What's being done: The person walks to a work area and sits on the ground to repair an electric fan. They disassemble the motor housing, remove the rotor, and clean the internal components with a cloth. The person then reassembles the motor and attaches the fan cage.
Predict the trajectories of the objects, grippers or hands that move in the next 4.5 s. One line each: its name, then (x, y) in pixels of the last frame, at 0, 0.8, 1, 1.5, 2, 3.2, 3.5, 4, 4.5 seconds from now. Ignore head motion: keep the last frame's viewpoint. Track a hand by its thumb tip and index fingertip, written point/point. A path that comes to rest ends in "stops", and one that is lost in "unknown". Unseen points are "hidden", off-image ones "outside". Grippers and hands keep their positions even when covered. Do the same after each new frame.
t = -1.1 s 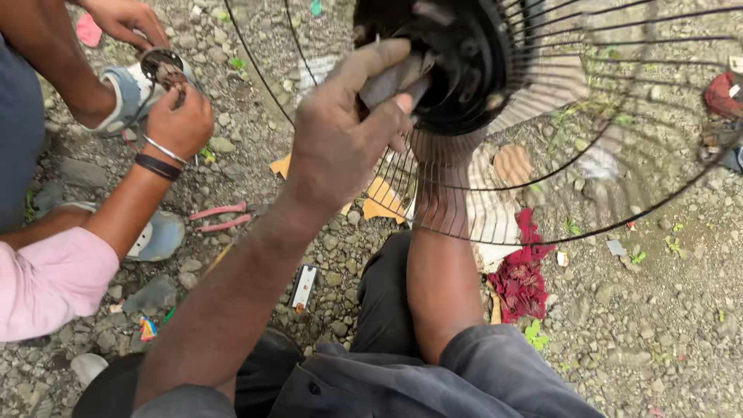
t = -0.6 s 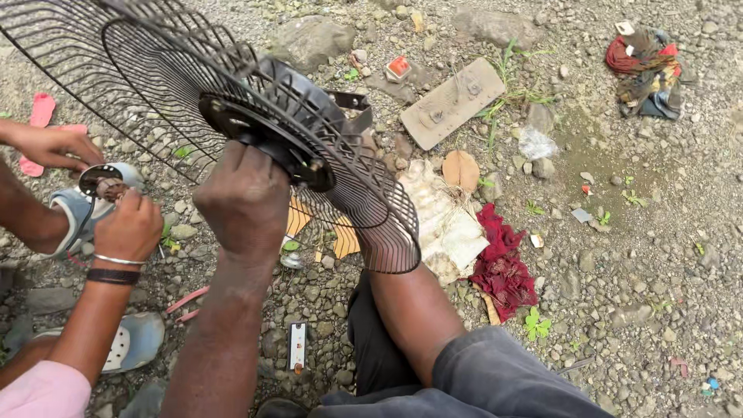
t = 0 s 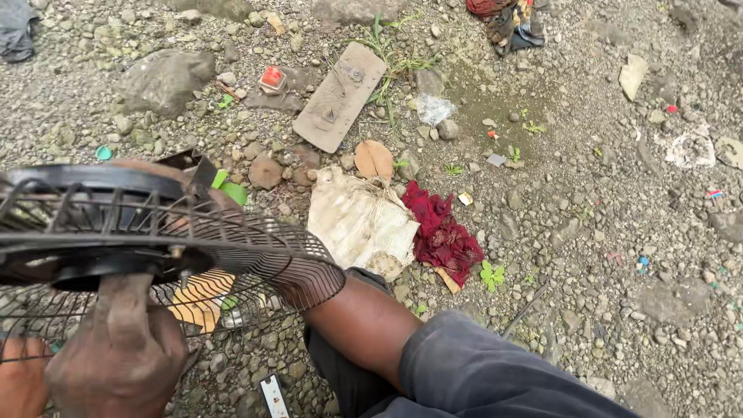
black wire fan cage with motor housing: (104, 238) (139, 259) (148, 260) (127, 269) (109, 257) (155, 245) (179, 198) (190, 189) (176, 222)
small grey piece of abrasive cloth: (128, 290) hidden hidden hidden hidden hidden hidden (61, 326) hidden
left hand: (138, 297)/(132, 265) (196, 285)/(184, 263) (195, 293)/(195, 299) (171, 307)/(172, 313) (155, 291)/(163, 282) (187, 279)/(188, 274) (178, 252)/(190, 248) (77, 336)/(65, 316) (177, 271)/(196, 258)
right hand: (183, 236)/(178, 214) (172, 253)/(154, 176) (181, 258)/(157, 181) (161, 259)/(153, 219) (156, 245)/(144, 222) (191, 240)/(189, 212) (231, 208)/(231, 188) (204, 193)/(207, 172) (197, 203)/(200, 181)

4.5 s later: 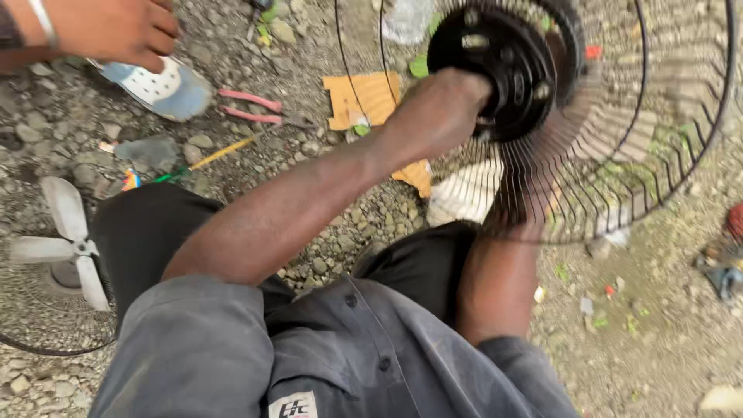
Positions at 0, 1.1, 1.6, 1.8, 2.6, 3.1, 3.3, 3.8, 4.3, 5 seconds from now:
black wire fan cage with motor housing: (499, 70) (531, 90) (529, 81) (531, 85) (506, 86) (437, 70) (417, 80) (385, 82) (336, 42) (382, 47)
left hand: (452, 97)/(467, 107) (506, 87)/(511, 100) (479, 100)/(490, 108) (489, 107)/(500, 110) (451, 121)/(455, 117) (398, 121)/(400, 121) (387, 123)/(390, 118) (367, 124)/(361, 115) (352, 106)/(354, 94) (373, 83)/(385, 69)
right hand: (525, 80)/(544, 69) (538, 88)/(557, 75) (530, 91)/(549, 78) (532, 90)/(552, 77) (517, 92)/(535, 78) (460, 91)/(479, 83) (452, 87)/(455, 89) (424, 74)/(421, 69) (518, 58)/(508, 34) (440, 92)/(453, 14)

